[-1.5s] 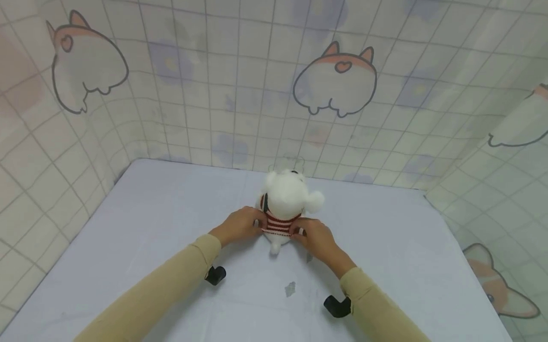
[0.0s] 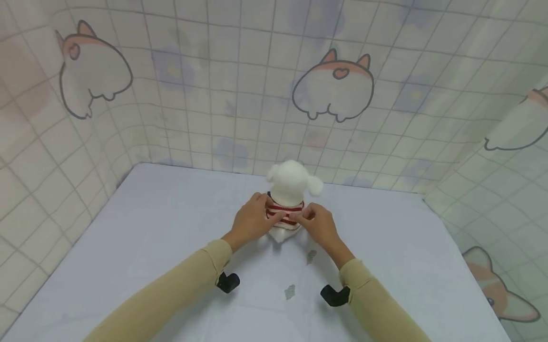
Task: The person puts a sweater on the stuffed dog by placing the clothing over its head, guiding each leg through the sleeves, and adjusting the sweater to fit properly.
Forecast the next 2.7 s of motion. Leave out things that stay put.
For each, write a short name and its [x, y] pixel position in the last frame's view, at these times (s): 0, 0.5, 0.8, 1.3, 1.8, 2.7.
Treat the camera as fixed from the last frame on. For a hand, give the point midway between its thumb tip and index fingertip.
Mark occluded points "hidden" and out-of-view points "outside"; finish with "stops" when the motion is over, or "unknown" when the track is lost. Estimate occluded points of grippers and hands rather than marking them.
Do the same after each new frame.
red and white striped sweater: [285, 214] [288, 211] [284, 209] [271, 206] [271, 217] [288, 216]
left hand: [278, 211] [279, 207] [275, 202] [261, 207] [266, 211] [276, 200]
right hand: [297, 216] [312, 206] [313, 203] [294, 217] [297, 215] [304, 205]

